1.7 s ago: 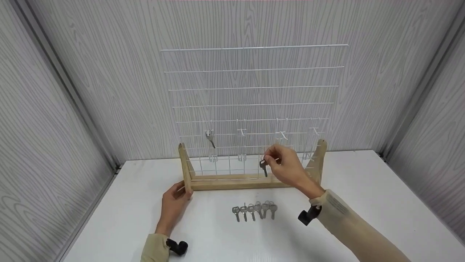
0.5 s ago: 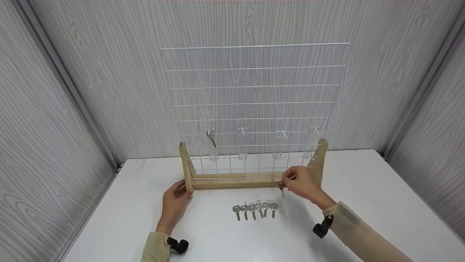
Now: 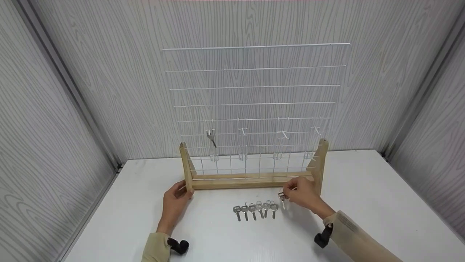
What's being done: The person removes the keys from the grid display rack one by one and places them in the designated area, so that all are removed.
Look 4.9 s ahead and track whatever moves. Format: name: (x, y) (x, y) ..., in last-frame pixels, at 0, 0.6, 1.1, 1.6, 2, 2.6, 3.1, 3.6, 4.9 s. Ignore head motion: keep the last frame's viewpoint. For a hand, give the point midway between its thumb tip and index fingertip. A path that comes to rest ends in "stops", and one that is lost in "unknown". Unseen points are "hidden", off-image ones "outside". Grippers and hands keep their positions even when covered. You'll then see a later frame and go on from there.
silver key with ring: (282, 199) (282, 206) (283, 208) (283, 209) (283, 209) (283, 209) (283, 209) (283, 209) hidden
right hand: (280, 186) (281, 194) (281, 197) (280, 198) (279, 198) (279, 197) (278, 194) (271, 184) (230, 153)

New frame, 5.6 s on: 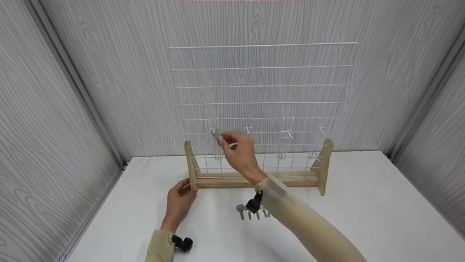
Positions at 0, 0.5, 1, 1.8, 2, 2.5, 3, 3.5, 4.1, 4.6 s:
silver key with ring: (217, 136) (217, 136) (214, 134) (213, 136) (213, 137) (216, 139) (217, 141) (225, 146) (240, 153) (254, 162)
right hand: (217, 135) (213, 125) (211, 126) (211, 128) (212, 128) (214, 129) (218, 131) (226, 135) (241, 144) (256, 152)

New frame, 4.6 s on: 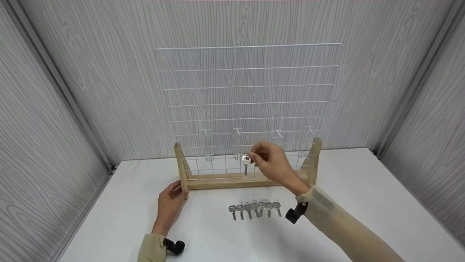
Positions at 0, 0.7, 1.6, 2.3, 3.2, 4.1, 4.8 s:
silver key with ring: (246, 162) (263, 175) (277, 191) (280, 200) (284, 206) stops
right hand: (247, 152) (264, 164) (275, 180) (279, 190) (281, 194) stops

